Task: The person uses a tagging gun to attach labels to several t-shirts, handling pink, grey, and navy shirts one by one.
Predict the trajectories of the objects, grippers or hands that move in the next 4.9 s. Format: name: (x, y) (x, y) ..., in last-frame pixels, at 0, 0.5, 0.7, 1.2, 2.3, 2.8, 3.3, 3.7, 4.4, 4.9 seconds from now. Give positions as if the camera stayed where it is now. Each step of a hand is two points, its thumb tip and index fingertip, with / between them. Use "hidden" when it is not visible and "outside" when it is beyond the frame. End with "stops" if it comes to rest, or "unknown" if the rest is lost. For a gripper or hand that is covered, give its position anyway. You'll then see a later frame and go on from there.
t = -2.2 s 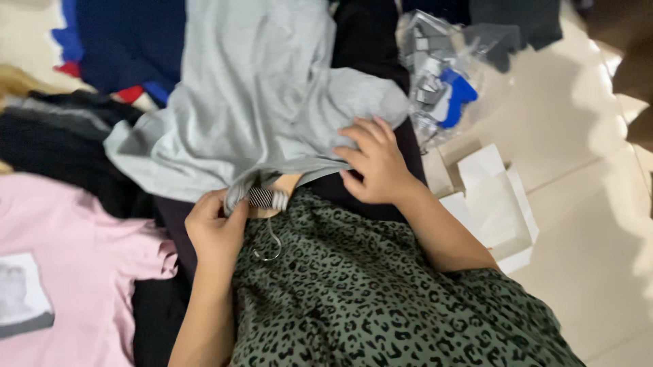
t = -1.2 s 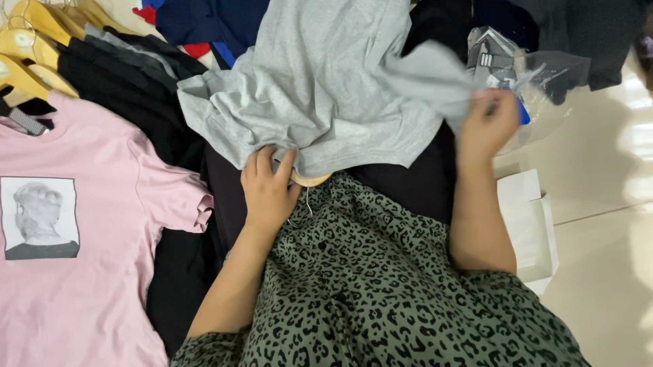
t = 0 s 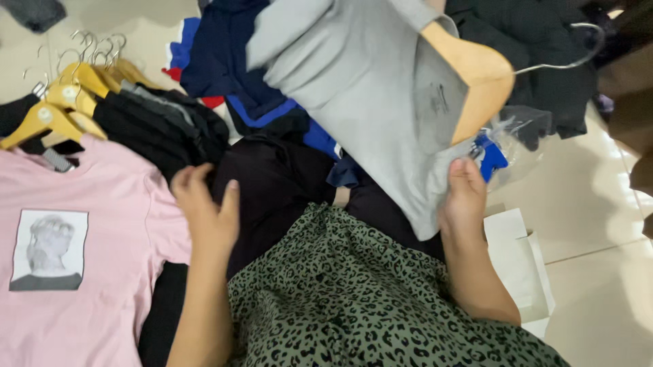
grey t-shirt on a wooden hanger: (367, 92) (230, 124) (308, 117) (323, 173) (329, 155) (167, 139) (221, 242) (108, 211) stops
navy t-shirt on a yellow hanger: (225, 56) (225, 56) (225, 56) (225, 56) (225, 56) (225, 56) (225, 56) (225, 56) (225, 56) (316, 32)
royal blue t-shirt with white trim: (276, 114) (276, 114) (276, 114) (276, 114) (276, 114) (276, 114) (276, 114) (276, 114) (322, 101) (309, 128)
left hand: (235, 189)/(210, 172) (249, 182)/(201, 154) (208, 175)/(163, 148) (156, 188)/(153, 178) (213, 208)/(191, 190) outside (243, 359)/(229, 361) (275, 193)/(269, 185) (319, 173)/(295, 140) (297, 146)/(287, 129)
right hand: (459, 170)/(454, 164) (451, 215)/(432, 204) (485, 170)/(469, 132) (489, 159)/(480, 143) (430, 179)/(436, 154) (339, 75)/(340, 58) (317, 204)/(325, 195) (375, 125)/(385, 114) (330, 154)/(331, 148) (394, 48)/(409, 54)

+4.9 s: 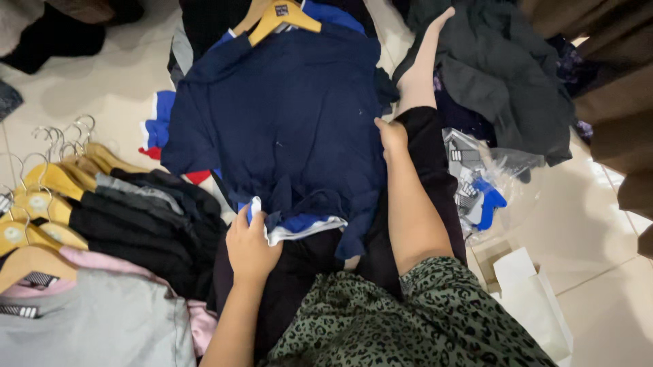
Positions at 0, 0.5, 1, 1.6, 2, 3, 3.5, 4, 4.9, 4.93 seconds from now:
navy t-shirt on a yellow hanger: (286, 122) (275, 121) (279, 188) (294, 138) (373, 158) (282, 249) (300, 243) (297, 232) (301, 230) (302, 226)
royal blue t-shirt with white trim: (291, 222) (287, 222) (265, 88) (188, 158) (295, 143) stops
left hand: (281, 239)/(267, 223) (288, 245)/(263, 211) (290, 240)/(287, 230) (287, 260)/(283, 231) (235, 282)/(216, 269) (252, 284)/(259, 285) (287, 271)/(291, 272) (276, 269)/(279, 269) (272, 271)/(266, 267) (271, 271)/(266, 267)
right hand: (370, 119)/(386, 120) (334, 159)/(337, 166) (335, 155)/(350, 141) (372, 144)/(379, 126) (442, 145)/(464, 148) (354, 267)/(334, 265) (345, 283)/(338, 271) outside (360, 356)/(342, 340) (362, 325)/(351, 309)

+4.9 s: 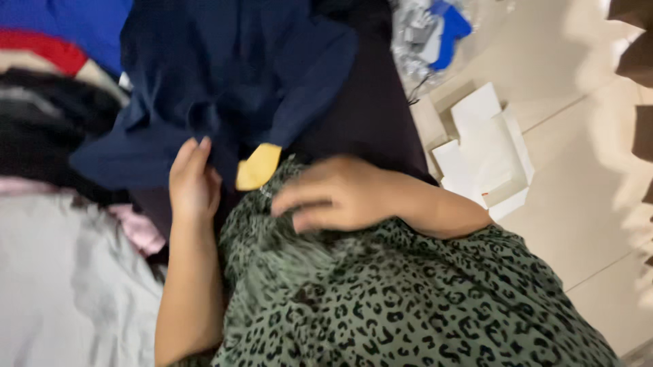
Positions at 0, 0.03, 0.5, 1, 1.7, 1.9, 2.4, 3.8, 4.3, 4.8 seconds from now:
navy t-shirt on a yellow hanger: (219, 92) (221, 85) (226, 55) (214, 45) (215, 67) (213, 68) (214, 68) (227, 69) (116, 120) (92, 167)
blue tagging gun: (450, 29) (450, 29) (463, 11) outside (470, 13) (471, 4) (471, 6) (467, 45) (261, 90) (262, 122)
black and white striped tag: hidden hidden hidden (428, 19) (432, 7) (428, 24) (429, 27) (450, 53) (256, 134) (224, 154)
left hand: (206, 148)/(200, 145) (205, 149)/(199, 145) (194, 167)/(190, 173) (188, 169)/(190, 162) (196, 183)/(202, 176) (196, 185)/(202, 175) (194, 186)/(202, 174) (198, 170)/(197, 168) (219, 161)/(212, 145) (220, 153)/(219, 154)
right hand: (298, 229)/(274, 217) (300, 196)/(284, 182) (463, 33)/(465, 17) (411, 38)/(432, 12) (414, 48)/(397, 21) (436, 33)/(429, 14) (419, 48)/(427, 20) (449, 46)/(460, 57) (246, 139)/(257, 116) (266, 138)/(266, 124)

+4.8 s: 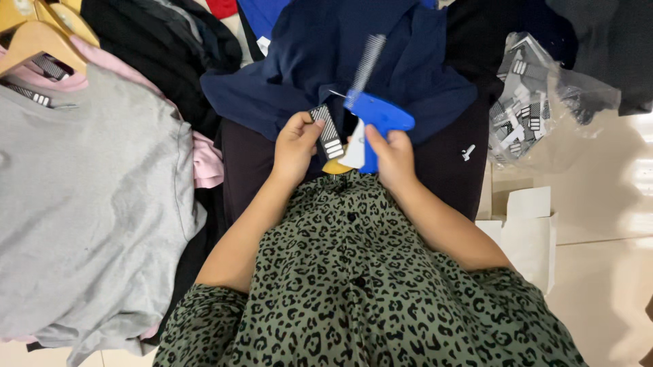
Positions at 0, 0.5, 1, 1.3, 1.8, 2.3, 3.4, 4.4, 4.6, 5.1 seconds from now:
navy t-shirt on a yellow hanger: (337, 61) (337, 61) (337, 61) (337, 61) (325, 98) (323, 101) (321, 104) (325, 98) stops
blue tagging gun: (374, 122) (374, 132) (370, 149) (375, 148) (388, 154) stops
black and white striped tag: (328, 133) (330, 135) (338, 149) (337, 153) (349, 162) stops
left hand: (323, 130)/(321, 131) (327, 133)/(326, 125) (337, 144)/(338, 139) (337, 149)/(338, 141) (323, 143)/(324, 121) (328, 147)/(329, 125) (329, 148)/(332, 129) (332, 145)/(330, 133) (333, 145)/(332, 133) (333, 152)/(328, 133)
right hand: (368, 136)/(370, 127) (369, 145)/(366, 144) (348, 169)/(346, 148) (370, 160)/(345, 155) (394, 157)/(364, 162) (388, 153)/(359, 165) (387, 160)/(359, 163) (387, 153)/(357, 159) stops

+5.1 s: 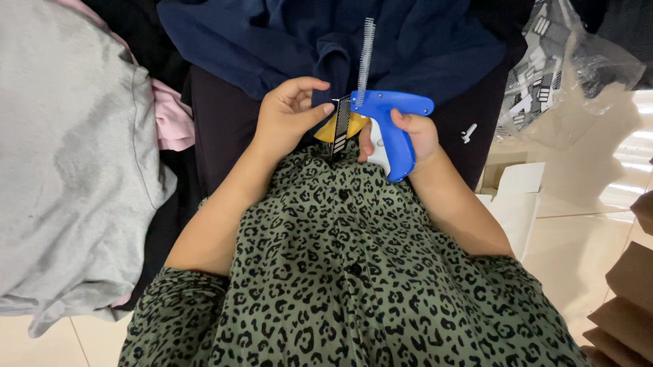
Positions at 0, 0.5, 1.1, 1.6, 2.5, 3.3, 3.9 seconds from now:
navy t-shirt on a yellow hanger: (331, 39) (330, 40) (330, 45) (330, 46) (331, 45) (334, 51) (334, 52)
blue tagging gun: (390, 118) (391, 120) (391, 120) (391, 120) (398, 116) (400, 130) (399, 132)
black and white striped tag: (341, 126) (343, 128) (343, 128) (342, 127) (348, 118) (352, 140) (352, 143)
left hand: (327, 114)/(323, 90) (330, 116)/(325, 90) (333, 117)/(326, 91) (331, 117)/(326, 94) (329, 106)/(320, 66) (335, 121)/(337, 112) (336, 126)/(340, 118)
right hand: (395, 119)/(358, 120) (396, 121)/(359, 128) (398, 122)/(362, 133) (397, 122)/(359, 127) (407, 117)/(369, 124) (404, 137)/(372, 144) (399, 139)/(365, 142)

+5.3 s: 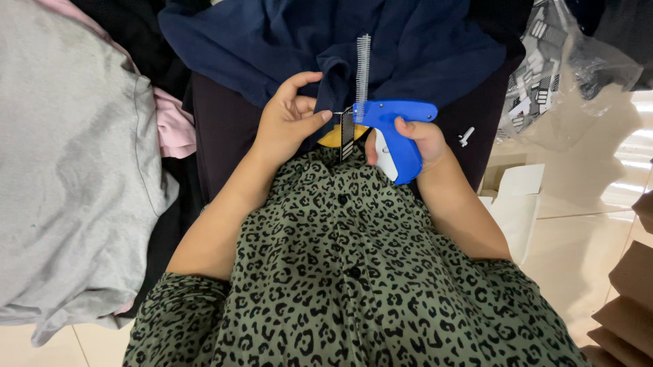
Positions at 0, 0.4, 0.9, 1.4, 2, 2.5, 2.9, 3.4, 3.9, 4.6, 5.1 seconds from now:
navy t-shirt on a yellow hanger: (332, 49) (332, 49) (333, 47) (332, 49) (333, 50) (332, 51) (331, 54) (331, 53) (332, 52) (328, 37) (347, 20)
blue tagging gun: (394, 126) (393, 126) (396, 125) (395, 126) (393, 125) (385, 128) (383, 128) (382, 128) (383, 125) (469, 93) (460, 94)
black and white striped tag: (347, 135) (347, 134) (348, 134) (349, 134) (344, 136) (339, 137) (338, 137) (338, 137) (338, 135) (428, 70) (415, 74)
left hand: (331, 121)/(322, 81) (332, 120)/(323, 81) (330, 117)/(324, 88) (328, 117)/(314, 102) (338, 120)/(337, 106) (335, 121)/(338, 110) (335, 123)/(338, 114) (336, 123)/(338, 114) (337, 120)/(339, 111) (287, 94)/(277, 72) (352, 74)/(349, 71)
right hand: (398, 124)/(364, 144) (397, 128)/(363, 139) (402, 127)/(363, 136) (401, 123)/(365, 139) (402, 124)/(360, 133) (391, 131)/(353, 134) (388, 132)/(354, 134) (385, 129)/(355, 130) (385, 124)/(353, 132) (501, 92)/(448, 66) (486, 96)/(439, 82)

